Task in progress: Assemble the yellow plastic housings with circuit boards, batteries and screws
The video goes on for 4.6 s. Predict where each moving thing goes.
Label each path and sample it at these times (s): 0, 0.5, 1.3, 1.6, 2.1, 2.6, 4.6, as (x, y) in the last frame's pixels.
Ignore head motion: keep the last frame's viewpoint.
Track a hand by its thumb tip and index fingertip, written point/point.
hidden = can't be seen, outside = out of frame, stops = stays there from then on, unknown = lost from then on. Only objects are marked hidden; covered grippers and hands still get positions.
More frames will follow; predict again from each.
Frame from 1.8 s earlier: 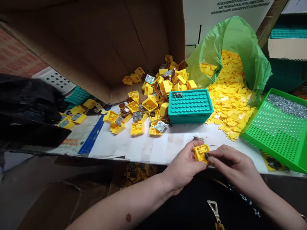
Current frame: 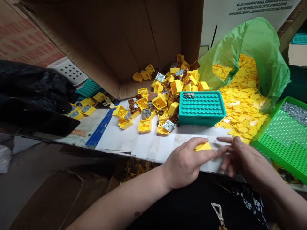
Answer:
yellow plastic housing: (203, 147) (199, 138) (197, 153) (196, 151) (196, 153) (197, 155) (260, 162)
small green and brown circuit board: (215, 151) (212, 152) (207, 144) (212, 151) (202, 167) (201, 157) (260, 162)
left hand: (202, 158)/(216, 155) (197, 151)/(208, 144) (211, 160)/(208, 145) (202, 147)/(203, 142) (200, 156)/(201, 144) (203, 166)/(203, 145) (260, 157)/(265, 155)
right hand: (230, 140)/(218, 137) (217, 155)/(212, 146) (210, 144)/(212, 147) (214, 157)/(214, 155) (215, 173)/(206, 172) (210, 164)/(203, 158) unknown

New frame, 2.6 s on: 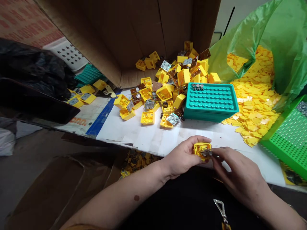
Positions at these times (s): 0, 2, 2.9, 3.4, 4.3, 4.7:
yellow plastic housing: (202, 151) (268, 162) (269, 157) (268, 160) stops
small green and brown circuit board: (207, 153) (268, 162) (269, 157) (268, 160) stops
left hand: (210, 163)/(210, 142) (269, 158)/(274, 155) (269, 154)/(275, 152) (271, 157)/(274, 152) (273, 158)/(278, 155) (270, 160)/(273, 156)

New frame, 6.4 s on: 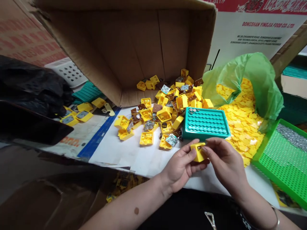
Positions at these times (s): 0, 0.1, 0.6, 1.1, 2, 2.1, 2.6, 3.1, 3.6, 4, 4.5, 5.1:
yellow plastic housing: (199, 152) (199, 153) (195, 153) (197, 154) (189, 151) (189, 154) (182, 151) (193, 157) (195, 160) (191, 155) (189, 154) (192, 150)
small green and brown circuit board: hidden hidden hidden hidden (183, 146) (188, 153) hidden hidden hidden hidden hidden (191, 150)
silver button battery: (200, 148) (200, 148) (196, 150) hidden hidden hidden hidden hidden hidden (191, 151) (188, 150) hidden
silver button battery: hidden hidden hidden hidden hidden hidden hidden hidden hidden (198, 111) (197, 141) (207, 154)
left hand: (197, 149)/(198, 141) (198, 151)/(200, 142) (194, 151)/(198, 142) (197, 155)/(198, 144) (189, 161)/(196, 149) (188, 162)/(197, 153) (183, 160)/(184, 147) (192, 158)/(193, 147) (193, 162)/(196, 150) (186, 153)/(191, 146) (184, 151)/(189, 144) (193, 159)/(200, 150)
right hand: (203, 147)/(205, 143) (204, 149)/(206, 142) (200, 151)/(200, 153) (198, 152)/(203, 153) (200, 153)/(196, 149) (200, 153)/(196, 151) (195, 156)/(192, 159) (195, 156)/(197, 159) (197, 158)/(200, 147) (203, 117)/(201, 116) (199, 139)/(198, 142) (208, 158)/(207, 157)

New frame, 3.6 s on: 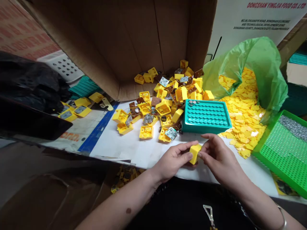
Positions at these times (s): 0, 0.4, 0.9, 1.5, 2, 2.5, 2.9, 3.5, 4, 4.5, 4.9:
yellow plastic housing: (195, 153) (191, 148) (189, 147) (192, 144) (188, 146) (188, 143) (188, 147) (190, 148) (191, 146) (182, 141) (181, 144)
small green and brown circuit board: hidden hidden hidden (191, 144) (187, 146) (185, 140) (186, 144) (188, 145) (190, 146) hidden hidden
silver button battery: hidden (192, 145) (188, 143) hidden hidden hidden hidden (190, 144) (190, 149) (191, 154) (194, 151)
silver button battery: hidden (199, 103) (197, 134) (208, 147) (205, 147) (206, 147) (207, 149) (208, 147) (208, 149) (200, 153) hidden
left hand: (193, 155)/(196, 143) (186, 146)/(191, 139) (184, 144)/(189, 137) (194, 152)/(200, 143) (188, 153)/(196, 144) (188, 152)/(195, 141) (188, 155)/(195, 145) (186, 144)/(188, 138) (191, 154)/(199, 145) (180, 140)/(180, 132) (180, 143)/(179, 134)
right hand: (197, 151)/(200, 140) (204, 109)/(202, 109) (199, 131)/(199, 135) (209, 151)/(207, 150) (208, 151)/(206, 149) (208, 151)/(207, 150) (208, 151)/(207, 150) (210, 152)/(208, 150) (210, 152)/(209, 150) (204, 158)/(201, 154) (196, 162)/(192, 162)

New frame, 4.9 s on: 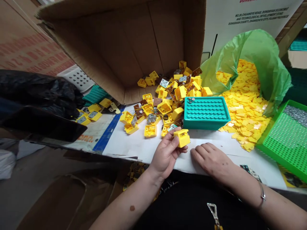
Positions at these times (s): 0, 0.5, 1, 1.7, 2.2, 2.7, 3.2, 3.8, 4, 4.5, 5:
yellow plastic housing: (182, 138) (187, 141) (190, 143) (179, 142) (184, 144) (195, 143) (201, 156) (214, 145) stops
flat yellow battery cover: hidden hidden hidden hidden hidden hidden hidden (235, 132) (233, 142) (230, 146) (226, 140)
left hand: (180, 137)/(179, 129) (186, 141)/(186, 133) (188, 142)/(190, 135) (174, 140)/(177, 134) (179, 142)/(181, 135) (194, 147)/(195, 135) (199, 159)/(205, 149) (221, 141)/(219, 144) (219, 139)/(218, 142) (216, 139)/(218, 143) (222, 146)/(216, 139)
right hand: (198, 156)/(194, 156) (200, 143)/(197, 143) (197, 142)/(196, 140) (194, 145)/(191, 148) (196, 144)/(197, 147) (197, 145)/(199, 149) (202, 156)/(203, 144) (240, 129)/(237, 131) (240, 141)/(233, 139) (235, 148)/(228, 147) (234, 144)/(227, 143)

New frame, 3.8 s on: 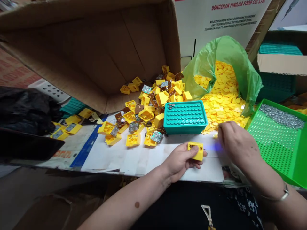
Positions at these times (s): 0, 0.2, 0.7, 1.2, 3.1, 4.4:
yellow plastic housing: (195, 151) (196, 149) (195, 150) (195, 149) (250, 163) (249, 161)
flat yellow battery cover: (216, 135) (212, 146) (209, 151) (206, 145) (252, 161) (252, 160)
left hand: (200, 147)/(201, 149) (199, 145)/(200, 147) (196, 145)/(200, 148) (201, 152)/(198, 144) (254, 153)/(251, 159) (254, 151)/(253, 155)
right hand: (219, 132)/(218, 134) (218, 146)/(212, 144) (214, 153)/(207, 152) (213, 149)/(207, 148) outside outside

